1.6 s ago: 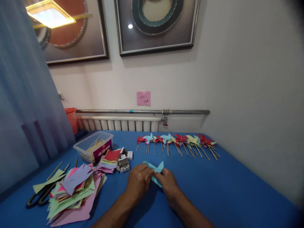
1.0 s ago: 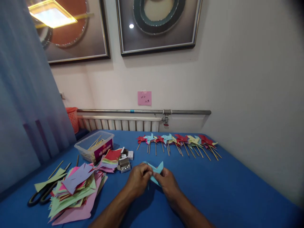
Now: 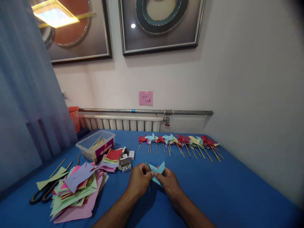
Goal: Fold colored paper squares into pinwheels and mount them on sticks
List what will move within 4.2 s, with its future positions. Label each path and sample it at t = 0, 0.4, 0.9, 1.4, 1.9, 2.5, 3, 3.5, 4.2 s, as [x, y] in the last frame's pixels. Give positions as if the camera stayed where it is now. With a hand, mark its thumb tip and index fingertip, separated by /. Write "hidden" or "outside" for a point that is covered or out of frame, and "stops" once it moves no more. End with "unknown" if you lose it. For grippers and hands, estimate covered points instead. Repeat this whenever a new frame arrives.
left hand: [152, 172]/[150, 173] [155, 172]/[150, 171] [156, 171]/[151, 172] [156, 172]/[149, 175] [154, 171]/[147, 174] [156, 173]/[150, 175] [151, 164]/[147, 174] [153, 172]/[151, 174] [154, 169]/[151, 174]

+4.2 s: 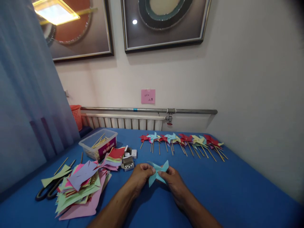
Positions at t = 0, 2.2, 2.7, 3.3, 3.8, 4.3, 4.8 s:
light blue paper pinwheel: [158, 172] [159, 172] [159, 171] [161, 169] stops
wooden stick: hidden hidden [131, 144] [148, 162] [151, 172] stops
right hand: [157, 169]/[157, 168] [157, 170]/[157, 168] [159, 169]/[159, 167] [160, 167]/[161, 165] [160, 166]/[163, 164] stops

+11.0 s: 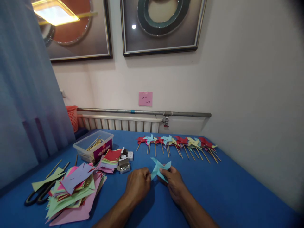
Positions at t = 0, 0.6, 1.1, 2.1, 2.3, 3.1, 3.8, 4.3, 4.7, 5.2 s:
light blue paper pinwheel: [160, 169] [160, 172] [155, 163] [140, 150] [138, 150] [189, 136] [195, 140] stops
wooden stick: [151, 176] [144, 192] [145, 190] [145, 173] [145, 174] [194, 152] [202, 154] stops
left hand: [147, 175]/[150, 179] [151, 183]/[153, 184] [153, 174]/[148, 176] [145, 161]/[142, 165] [145, 160]/[141, 165] [155, 170]/[150, 173] [156, 174]/[151, 177] stops
right hand: [159, 168]/[161, 166] [160, 171]/[160, 169] [166, 159]/[166, 163] [148, 187]/[148, 191] [150, 186]/[149, 190] [198, 160]/[196, 166] [207, 163]/[205, 165] stops

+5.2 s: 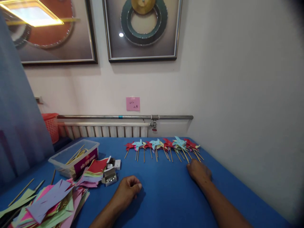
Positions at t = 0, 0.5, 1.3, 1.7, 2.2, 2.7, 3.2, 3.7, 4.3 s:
left hand: [143, 184]/[139, 187] [144, 183]/[138, 187] [143, 184]/[140, 187] [137, 181]/[137, 187] [134, 175]/[132, 184] [133, 178]/[131, 185] [134, 184]/[132, 190] [134, 184]/[132, 191] [88, 218]/[92, 217]
right hand: [191, 164]/[190, 165] [191, 164]/[191, 166] [189, 163]/[189, 165] [182, 158]/[183, 164] [119, 215]/[125, 225] [127, 197]/[133, 212] [126, 199]/[128, 213] [126, 199]/[129, 214] [127, 197]/[135, 211]

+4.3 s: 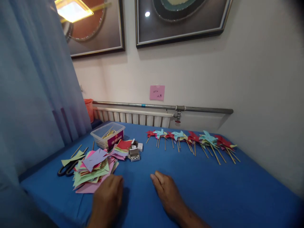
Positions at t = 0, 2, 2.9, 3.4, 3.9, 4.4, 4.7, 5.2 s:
pile of colored paper: [94, 170] [94, 165] [98, 164] [96, 164] stops
left hand: [120, 179]/[123, 180] [88, 179]/[91, 181] [90, 179]/[92, 177] [89, 176]/[92, 175] [87, 176]/[89, 175] [91, 175]/[93, 176] [92, 175]/[94, 177] [92, 173]/[93, 175]

